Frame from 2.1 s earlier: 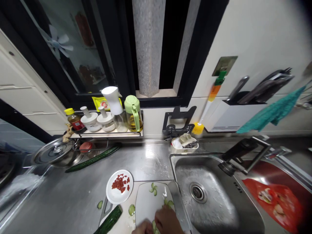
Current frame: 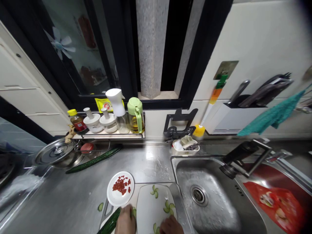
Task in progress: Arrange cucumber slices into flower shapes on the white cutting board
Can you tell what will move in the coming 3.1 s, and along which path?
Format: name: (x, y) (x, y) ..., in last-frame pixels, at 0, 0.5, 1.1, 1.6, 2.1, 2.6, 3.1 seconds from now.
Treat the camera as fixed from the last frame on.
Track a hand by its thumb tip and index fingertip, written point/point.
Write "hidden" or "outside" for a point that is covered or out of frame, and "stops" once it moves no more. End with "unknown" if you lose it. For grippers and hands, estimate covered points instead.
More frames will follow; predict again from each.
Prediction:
thin cucumber slice: hidden (143, 215) (147, 217) (147, 210) hidden hidden hidden
left hand: (129, 213)/(132, 209) (142, 215)/(137, 220) (146, 211)/(144, 215) (143, 209)/(143, 214) (136, 208)/(139, 211) (137, 209)/(139, 207) (137, 208)/(139, 207)

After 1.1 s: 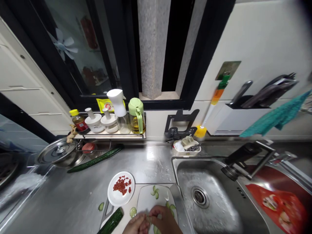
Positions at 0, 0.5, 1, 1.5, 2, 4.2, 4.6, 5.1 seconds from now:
thin cucumber slice: (147, 218) (148, 210) hidden hidden hidden (144, 205) stops
thin cucumber slice: (133, 212) hidden hidden hidden hidden (143, 223) (145, 219) (142, 211)
left hand: (146, 212)/(145, 215) (144, 210)/(143, 215) (136, 209)/(139, 212) (137, 210)/(139, 207) (137, 208)/(139, 208) (143, 214)/(144, 223) (145, 215)/(144, 216) (139, 205)/(141, 208)
right hand: (152, 218)/(151, 219) (153, 212)/(150, 212) (148, 203)/(146, 207) (147, 205)/(146, 206) (147, 205)/(146, 208) (150, 222)/(147, 222) (153, 223)/(151, 221) (150, 215)/(145, 216)

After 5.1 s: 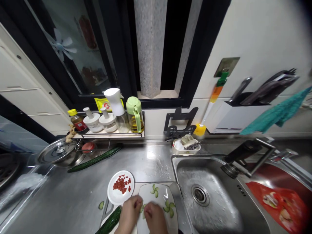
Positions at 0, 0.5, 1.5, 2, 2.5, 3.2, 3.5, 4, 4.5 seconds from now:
left hand: (138, 203)/(141, 207) (139, 202)/(142, 206) (137, 199)/(141, 203) (127, 189)/(129, 193) (129, 192)/(131, 197) (141, 206)/(143, 213) (140, 207)/(143, 212) (136, 207)/(138, 213) (130, 200)/(131, 203)
right hand: (150, 213)/(144, 214) (150, 211)/(144, 212) (150, 212)/(145, 212) (156, 219)/(151, 220) unknown

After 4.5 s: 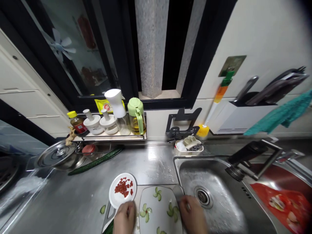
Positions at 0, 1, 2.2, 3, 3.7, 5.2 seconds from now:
left hand: (132, 204)/(133, 207) (140, 200)/(139, 208) (158, 196)/(158, 198) (157, 193)/(158, 197) (155, 193)/(157, 198) (129, 188)/(130, 194)
right hand: (182, 201)/(180, 203) (170, 202)/(167, 201) (162, 194)/(160, 198) (163, 191)/(161, 195) (163, 196)/(158, 197) (170, 207)/(167, 209)

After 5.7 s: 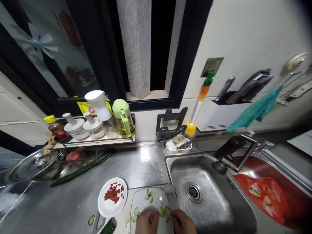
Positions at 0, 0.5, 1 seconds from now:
left hand: (153, 210)/(156, 217) (162, 212)/(166, 218) (162, 214)/(166, 217)

